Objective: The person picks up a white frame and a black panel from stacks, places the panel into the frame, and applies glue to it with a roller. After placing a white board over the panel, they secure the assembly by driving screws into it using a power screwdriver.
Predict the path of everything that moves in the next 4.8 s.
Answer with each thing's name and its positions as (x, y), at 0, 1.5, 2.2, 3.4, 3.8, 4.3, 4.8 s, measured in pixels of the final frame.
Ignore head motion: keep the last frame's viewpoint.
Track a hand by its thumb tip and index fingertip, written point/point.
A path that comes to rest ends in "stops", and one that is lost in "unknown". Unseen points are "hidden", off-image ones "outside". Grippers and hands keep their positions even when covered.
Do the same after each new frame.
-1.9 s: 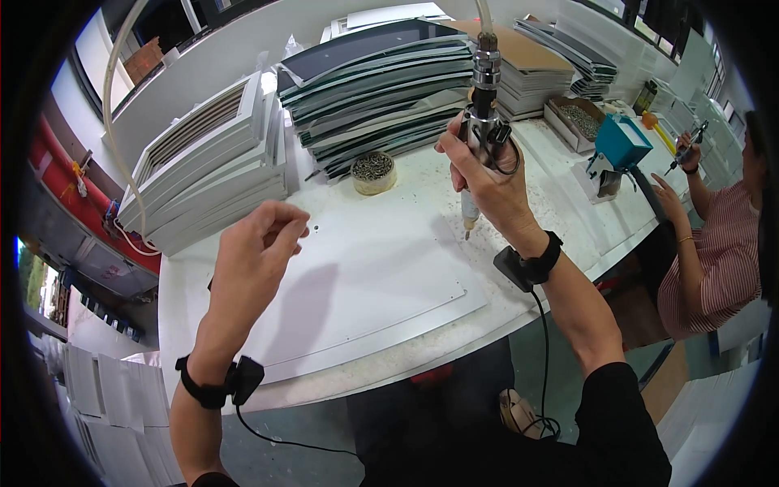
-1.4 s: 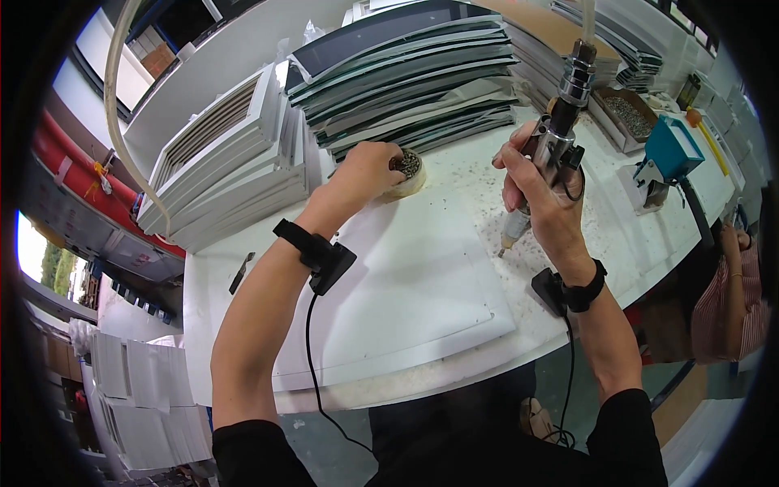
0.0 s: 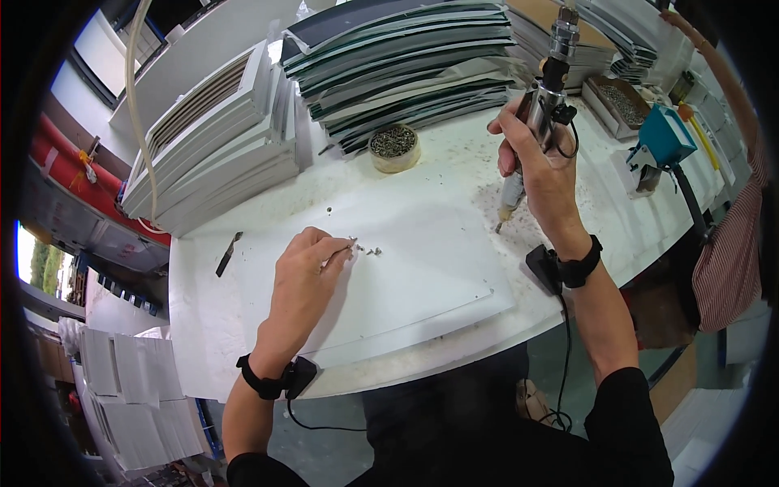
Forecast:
silver power screwdriver: (537, 122) (545, 237) (545, 197) (504, 233) (569, 167) (584, 155) (556, 128)
left hand: (346, 255)/(347, 247) (467, 304)/(463, 297) (463, 301)/(471, 290) (454, 333)/(461, 301) (368, 290)/(368, 274) (376, 251)/(372, 246) (413, 267)/(410, 258)
right hand: (505, 116)/(500, 113) (581, 156)/(564, 141) (474, 215)/(473, 190) (431, 283)/(435, 257) (496, 199)/(485, 154) (525, 176)/(512, 138) (531, 93)/(513, 87)

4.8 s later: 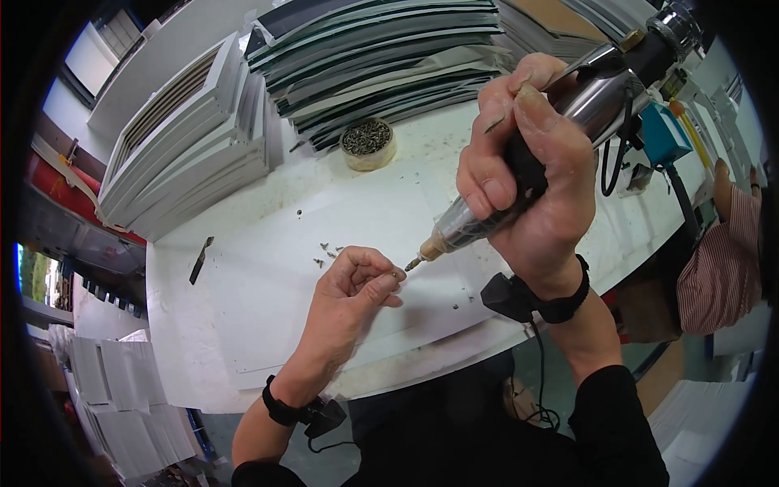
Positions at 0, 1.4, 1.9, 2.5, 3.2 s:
silver power screwdriver: (557, 136) (416, 48) (412, 56) (385, 71) (463, 96)
small metal screw: (400, 273) (400, 177) (403, 172) (403, 167) hidden
left hand: (391, 276)/(388, 267) (388, 188)/(394, 181) (388, 188)/(395, 179) (410, 239)/(394, 188) (318, 254)/(317, 245)
right hand: (530, 92)/(507, 84) (360, 58)/(365, 60) (364, 70)/(367, 70) (343, 109)/(359, 111) (387, 101)/(373, 76)

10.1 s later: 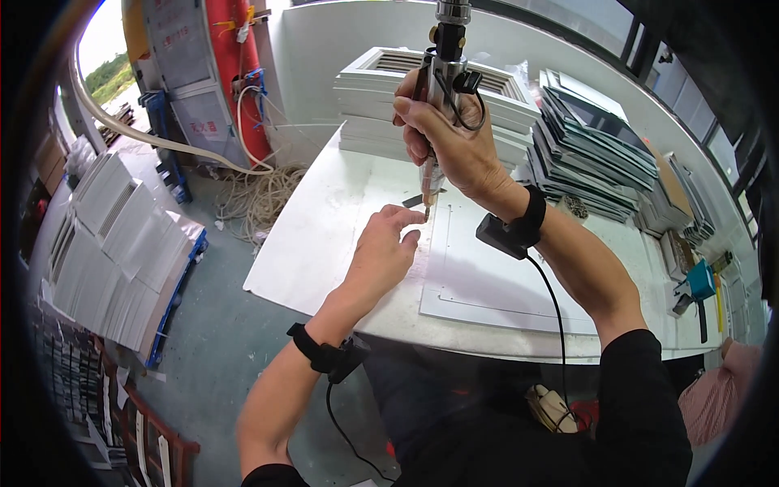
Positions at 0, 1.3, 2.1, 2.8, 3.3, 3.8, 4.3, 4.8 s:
silver power screwdriver: (439, 100) (494, 122) (494, 114) (642, 187) (637, 197) (598, 201) stops
small metal screw: (426, 220) (458, 208) (467, 204) (463, 205) stops
small metal screw: hidden hidden hidden hidden (494, 265) (474, 309) (474, 309) (497, 304)
left hand: (414, 233)/(420, 221) (447, 235)/(447, 213) (448, 238)/(447, 215) (539, 250)/(535, 248) (492, 266)/(489, 263) (467, 310)/(462, 302) stops
right hand: (397, 104)/(398, 105) (467, 123)/(469, 130) (469, 120)/(466, 119) (628, 175)/(620, 165) (640, 174)/(630, 161) (595, 179)/(578, 160) (585, 181)/(567, 164) (580, 191)/(563, 169)

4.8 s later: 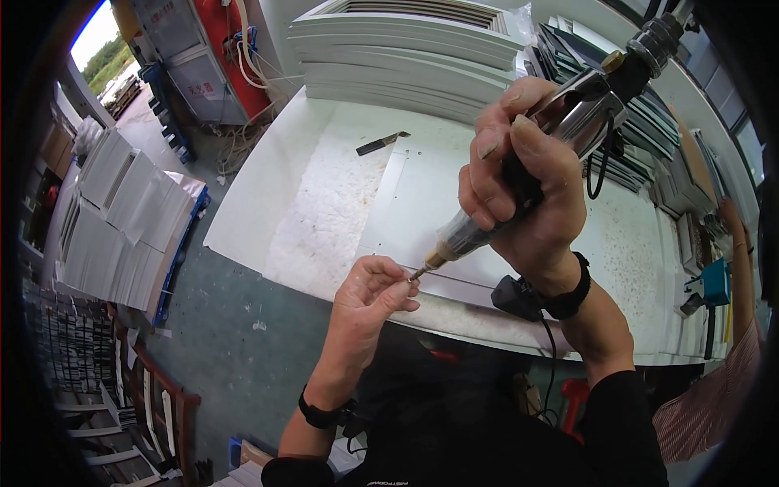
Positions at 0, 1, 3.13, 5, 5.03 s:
silver power screwdriver: (550, 146) (414, 157) (667, 231) (614, 210) (614, 210)
small metal screw: (413, 279) (388, 262) hidden (390, 259) (390, 259)
left hand: (404, 282)/(398, 270) (377, 278)/(379, 248) (526, 261)/(518, 254) (486, 301)/(491, 279) (486, 303)/(491, 279)
right hand: (523, 123)/(496, 89) (354, 172)/(356, 162) (691, 189)/(683, 177) (563, 213)/(561, 192) (562, 213)/(560, 197)

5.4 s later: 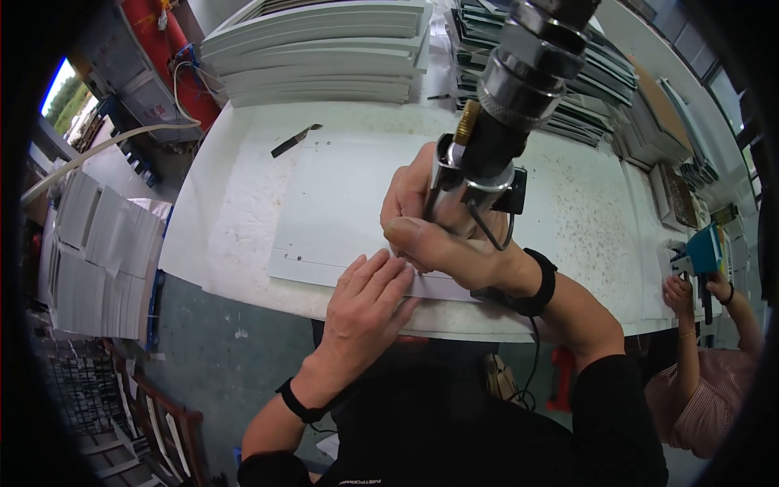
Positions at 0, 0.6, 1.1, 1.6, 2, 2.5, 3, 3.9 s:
silver power screwdriver: (465, 195) (600, 103) (598, 95) (599, 103) (598, 105) (588, 89) (457, 31) (429, 51)
small metal screw: hidden hidden hidden (450, 216) (453, 218) (469, 185) (436, 138) (440, 134)
left hand: (411, 301)/(409, 270) (415, 198)/(420, 189) (422, 194)/(425, 187) (445, 218)/(435, 211) (451, 218)/(441, 209) (444, 203)/(445, 199) (412, 160)/(425, 151) (421, 189)/(410, 147)
right hand: (391, 232)/(407, 222) (567, 75)/(547, 60) (561, 73)/(543, 58) (592, 69)/(571, 55) (589, 71)/(569, 57) (570, 55)/(549, 42) (411, 45)/(411, 43) (394, 67)/(400, 76)

